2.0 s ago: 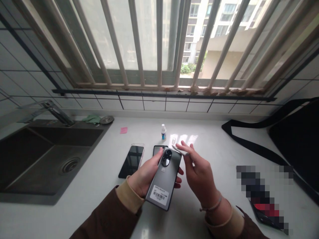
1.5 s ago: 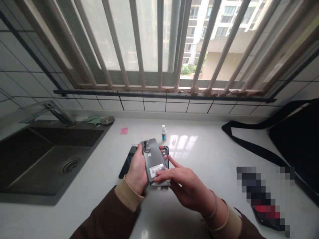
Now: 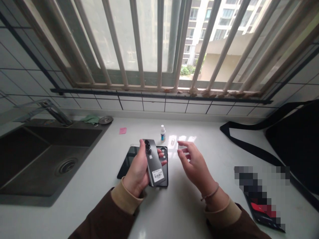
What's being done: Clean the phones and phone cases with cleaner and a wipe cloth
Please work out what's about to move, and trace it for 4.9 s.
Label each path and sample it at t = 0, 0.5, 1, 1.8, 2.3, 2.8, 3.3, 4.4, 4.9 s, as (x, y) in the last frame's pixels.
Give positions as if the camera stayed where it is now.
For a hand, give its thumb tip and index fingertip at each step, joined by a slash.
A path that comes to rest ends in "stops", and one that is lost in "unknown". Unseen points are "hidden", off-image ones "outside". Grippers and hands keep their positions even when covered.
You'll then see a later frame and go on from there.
dark gray smartphone: (154, 163) (171, 164) (177, 162) (175, 166) (173, 167) (174, 167) (171, 167) (174, 179) (162, 154)
black phone case: (164, 165) (164, 165) (162, 166) (165, 169) (170, 168) (174, 168) (173, 168) (176, 179) (164, 155)
left hand: (143, 140)/(158, 148) (169, 153)/(169, 148) (159, 154)/(158, 151) (165, 162)/(161, 148) (171, 159)/(170, 154) (171, 158)/(173, 153) (168, 152)/(170, 148) (171, 155)/(170, 166) (150, 141)/(152, 145)
right hand: (179, 151)/(177, 144) (175, 154)/(165, 152) (178, 151)/(174, 150) (176, 154)/(178, 150) (174, 157)/(177, 149) (175, 156)/(176, 147) (182, 149)/(177, 151) (183, 148)/(180, 166) (179, 151)/(175, 173)

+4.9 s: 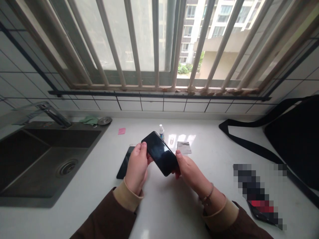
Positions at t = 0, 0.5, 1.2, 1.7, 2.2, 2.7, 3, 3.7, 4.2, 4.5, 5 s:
dark gray smartphone: (160, 153) (155, 155) (157, 149) (168, 171) (170, 176) (170, 176) (171, 175) (169, 172) stops
black phone case: (160, 155) (155, 156) (157, 150) (167, 172) (170, 177) (171, 176) (171, 176) (169, 173) (168, 173) (169, 173) hidden
pink-edged smartphone: (125, 163) (125, 163) (125, 163) (125, 163) (125, 163) (125, 163) (125, 163) (125, 163) (125, 163) (125, 163) (137, 156)
left hand: (148, 141)/(151, 144) (143, 140)/(147, 141) (143, 140)/(146, 137) (167, 151)/(169, 153) (168, 152)/(169, 160) (151, 148)/(145, 143) (160, 154)/(157, 150) (163, 157)/(161, 155) (157, 153)/(154, 149) (143, 154)/(134, 147) (142, 152)/(133, 145)
right hand: (177, 150)/(173, 172) (167, 161)/(169, 182) (158, 170)/(161, 182) (179, 149)/(174, 161) (176, 151)/(175, 164) (175, 150)/(174, 164) (175, 151)/(175, 163) (172, 158)/(172, 157) (173, 158)/(172, 159) (174, 157)/(174, 154) (158, 199)/(156, 169)

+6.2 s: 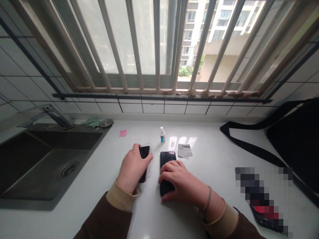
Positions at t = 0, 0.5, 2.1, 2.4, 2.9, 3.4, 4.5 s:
pink-edged smartphone: (143, 162) (147, 162) (151, 162) (150, 163) (157, 163) (157, 163) (152, 162)
clear phone case: (148, 159) (152, 160) (161, 156) (154, 166) (155, 166) (155, 165) (152, 164)
left hand: (149, 152)/(141, 147) (153, 151)/(146, 145) (137, 140)/(155, 139) (136, 142)/(150, 138) (139, 141)/(151, 138) (137, 141)/(151, 138) (137, 142)/(149, 138)
right hand: (163, 207)/(160, 184) (164, 207)/(160, 183) (163, 181)/(156, 160) (162, 183)/(151, 163) (154, 197)/(154, 167) (154, 193)/(154, 171) (167, 173)/(158, 194)

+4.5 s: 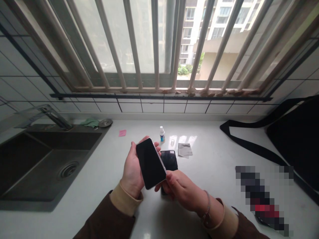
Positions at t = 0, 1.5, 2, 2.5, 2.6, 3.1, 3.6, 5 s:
pink-edged smartphone: (151, 163) (154, 164) (153, 164) (154, 166) (154, 169) (156, 169) (157, 161) (150, 166)
clear phone case: (152, 164) (155, 165) (153, 165) (154, 166) (154, 170) (157, 170) (160, 159) hidden
left hand: (136, 142)/(148, 138) (129, 146)/(150, 139) (128, 147)/(149, 139) (129, 146)/(152, 139) (131, 145)/(154, 141) (143, 144)/(152, 142) (159, 149)/(150, 138) (153, 158)/(146, 151)
right hand: (167, 173)/(158, 194) (152, 195)/(156, 206) (153, 188)/(162, 199) (153, 195)/(159, 210) (159, 202)/(150, 216) (171, 163)/(148, 193) (168, 164)/(153, 176) (164, 176)/(163, 168)

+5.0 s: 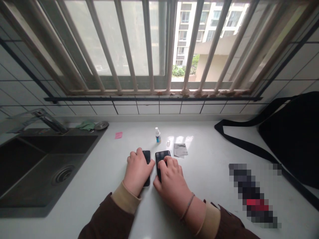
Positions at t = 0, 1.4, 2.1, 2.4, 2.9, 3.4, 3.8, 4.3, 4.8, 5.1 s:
pink-edged smartphone: (146, 167) (140, 173) stops
small spray bottle: (158, 136) (158, 136) (158, 136) (158, 136) (158, 136) (158, 136) (157, 137) (142, 145) stops
small clear bottle cap: (168, 143) (168, 143) (168, 143) (168, 143) (168, 143) hidden hidden hidden (166, 143) (160, 138)
left hand: (149, 159)/(142, 152) (137, 149)/(139, 155) (140, 154)/(144, 155) (136, 151)/(141, 149) (131, 148)/(132, 152) (134, 147)/(137, 145) (139, 147)/(140, 146) (147, 149)/(146, 140) stops
right hand: (160, 176)/(159, 169) (179, 147)/(178, 154) (155, 172)/(156, 156) (156, 169)/(157, 153) (183, 146)/(183, 142) (164, 143)/(167, 130) (155, 133)/(156, 131) (140, 143)/(139, 142) (166, 144)/(165, 143) (157, 138)/(161, 136)

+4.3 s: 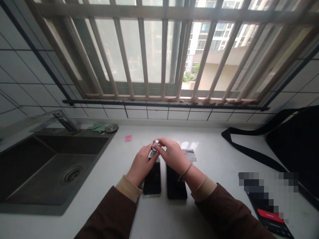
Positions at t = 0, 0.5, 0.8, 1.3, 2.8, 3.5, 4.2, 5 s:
gray wipe cloth: (189, 155) (189, 155) (189, 155) (189, 155) (189, 155) (180, 146) (173, 148) (177, 148)
small spray bottle: (155, 149) (155, 149) (155, 150) (156, 154) (154, 142) (155, 141) stops
small clear bottle cap: hidden (175, 148) (171, 142) (164, 148) (153, 136) (154, 135) (153, 132) (150, 135)
left hand: (159, 152)/(158, 144) (160, 154)/(157, 148) (160, 153)/(158, 146) (162, 155)/(162, 150) (156, 145)/(155, 144) (153, 142)/(150, 137) (153, 135)/(150, 134) (160, 143)/(157, 141)
right hand: (154, 146)/(153, 145) (176, 149)/(174, 147) (169, 143)/(172, 141) (162, 148)/(167, 147) (188, 151)/(188, 148) (185, 145)/(184, 145) (179, 146)/(177, 146) (181, 146)/(179, 146)

